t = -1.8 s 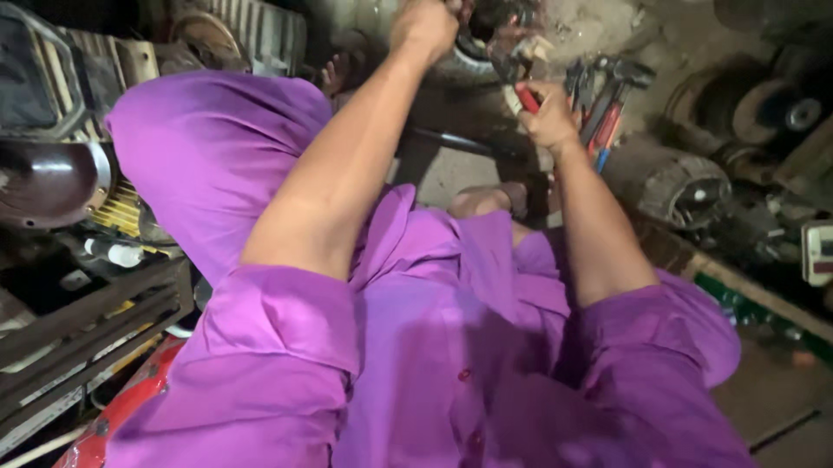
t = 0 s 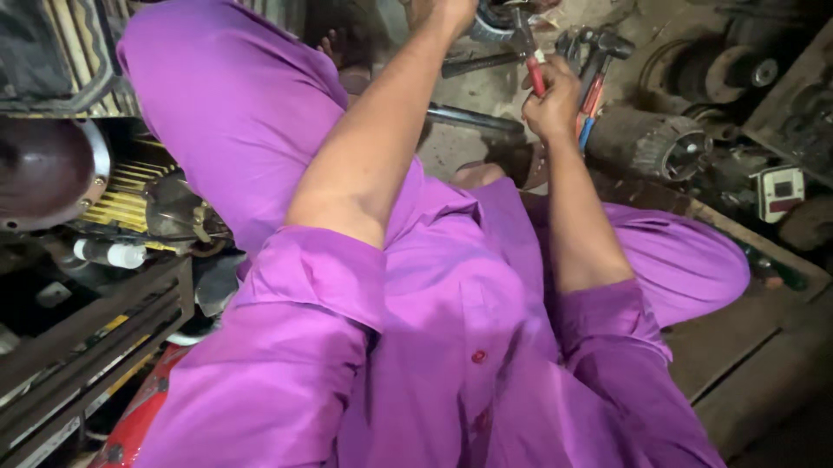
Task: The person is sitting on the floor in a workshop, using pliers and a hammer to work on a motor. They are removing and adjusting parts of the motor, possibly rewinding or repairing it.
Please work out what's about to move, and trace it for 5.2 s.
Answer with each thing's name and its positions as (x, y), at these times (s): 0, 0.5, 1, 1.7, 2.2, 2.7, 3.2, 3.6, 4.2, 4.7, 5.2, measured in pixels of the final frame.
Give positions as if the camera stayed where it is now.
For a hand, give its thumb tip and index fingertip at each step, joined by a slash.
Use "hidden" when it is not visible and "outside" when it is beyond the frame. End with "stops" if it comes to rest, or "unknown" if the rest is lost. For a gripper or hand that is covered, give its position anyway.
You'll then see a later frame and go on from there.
pliers with red and white handles: (531, 58) (515, 55) (496, 63) (460, 116) (481, 104) (485, 98) (507, 95) (492, 63) (484, 47) (483, 44) (477, 62)
round motor stator housing: hidden hidden (480, 8) (490, 18) (490, 18) (490, 18) (505, 2) (491, 11) outside outside outside
bundle of copper wire: hidden (525, 17) (514, 22) (499, 28) (476, 4) stops
short thin stick: hidden hidden hidden hidden (435, 40) outside hidden hidden hidden hidden hidden
right hand: (534, 84)/(528, 73) (523, 74)/(516, 49) (506, 115)/(493, 70) (471, 145)/(467, 132) (486, 134)/(475, 110) (491, 129)/(479, 107) (515, 135)/(500, 103) (512, 99)/(490, 63) (495, 73)/(480, 37) (483, 83)/(465, 68) (485, 96)/(499, 73)

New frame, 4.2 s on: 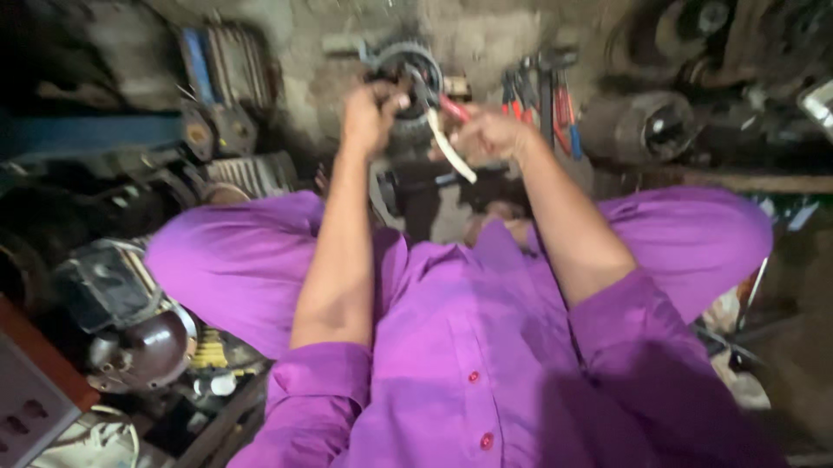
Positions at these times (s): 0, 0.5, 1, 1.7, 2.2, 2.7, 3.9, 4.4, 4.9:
pliers with red and white handles: (442, 117) (447, 111) (455, 120) (455, 118) (447, 117) (423, 174) (416, 221) stops
round motor stator housing: (405, 78) (406, 86) (413, 85) (404, 97) stops
bundle of copper wire: (409, 99) (409, 99) (409, 99) (430, 101) (413, 88) (357, 114) (466, 146) (437, 151) (447, 165)
left hand: (404, 101)/(400, 98) (381, 34)/(369, 52) (386, 51)/(378, 63) (386, 42)/(366, 58) (438, 92)/(416, 76) (359, 130)/(361, 104) (454, 143)/(473, 161) (410, 88)/(456, 106) (391, 45)/(430, 44)
right hand: (449, 140)/(427, 118) (451, 146)/(436, 140) (468, 149)/(474, 125) (455, 124)/(456, 89) (447, 134)/(466, 105) (448, 221)/(417, 181) unknown

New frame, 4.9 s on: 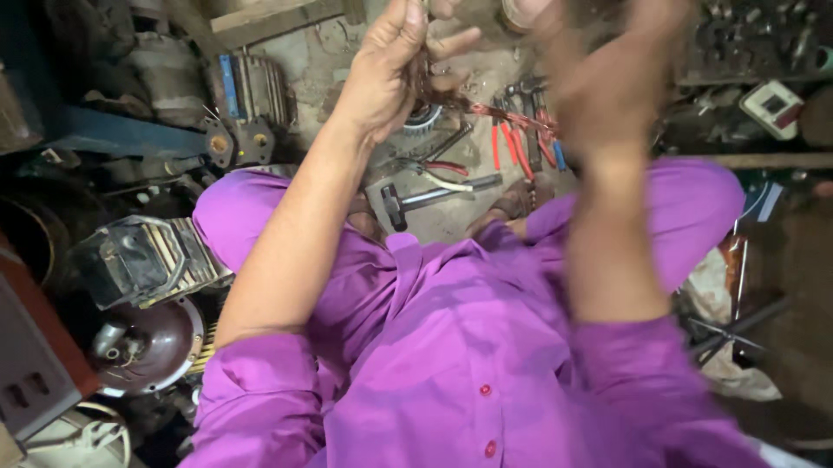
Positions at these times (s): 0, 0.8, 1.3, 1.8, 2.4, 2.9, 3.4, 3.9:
bundle of copper wire: (462, 104) (445, 99) outside (422, 10) (398, 34) (463, 89) (460, 123) (447, 138)
short thin stick: hidden hidden outside outside outside outside (486, 21) (473, 29)
left hand: (414, 11)/(444, 14) (382, 35)/(396, 47) outside outside outside outside (445, 15)/(454, 2) (445, 31)/(456, 32)
right hand: (530, 3)/outside (461, 66)/(450, 51) (393, 37)/(412, 47) (520, 2)/outside (491, 87)/(490, 82) (574, 45)/(582, 10) (465, 48)/(464, 37) (456, 57)/(457, 51)

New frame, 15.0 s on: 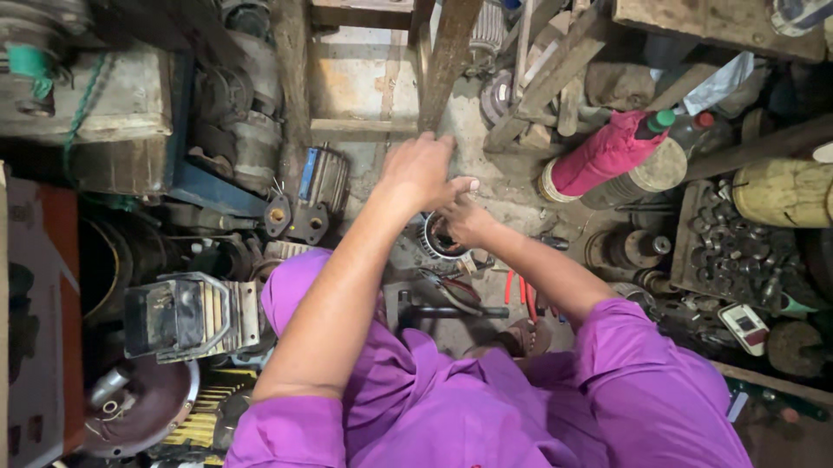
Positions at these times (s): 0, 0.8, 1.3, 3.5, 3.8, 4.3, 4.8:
left hand: (471, 185)/(447, 144) (475, 191)/(449, 153) (473, 226)/(452, 184) (447, 253)/(429, 223) (459, 279)/(432, 227) (455, 273)/(435, 240) (452, 247)/(443, 245)
right hand: (443, 235)/(437, 221) (539, 152)/(522, 157) (482, 261)/(482, 210) unknown

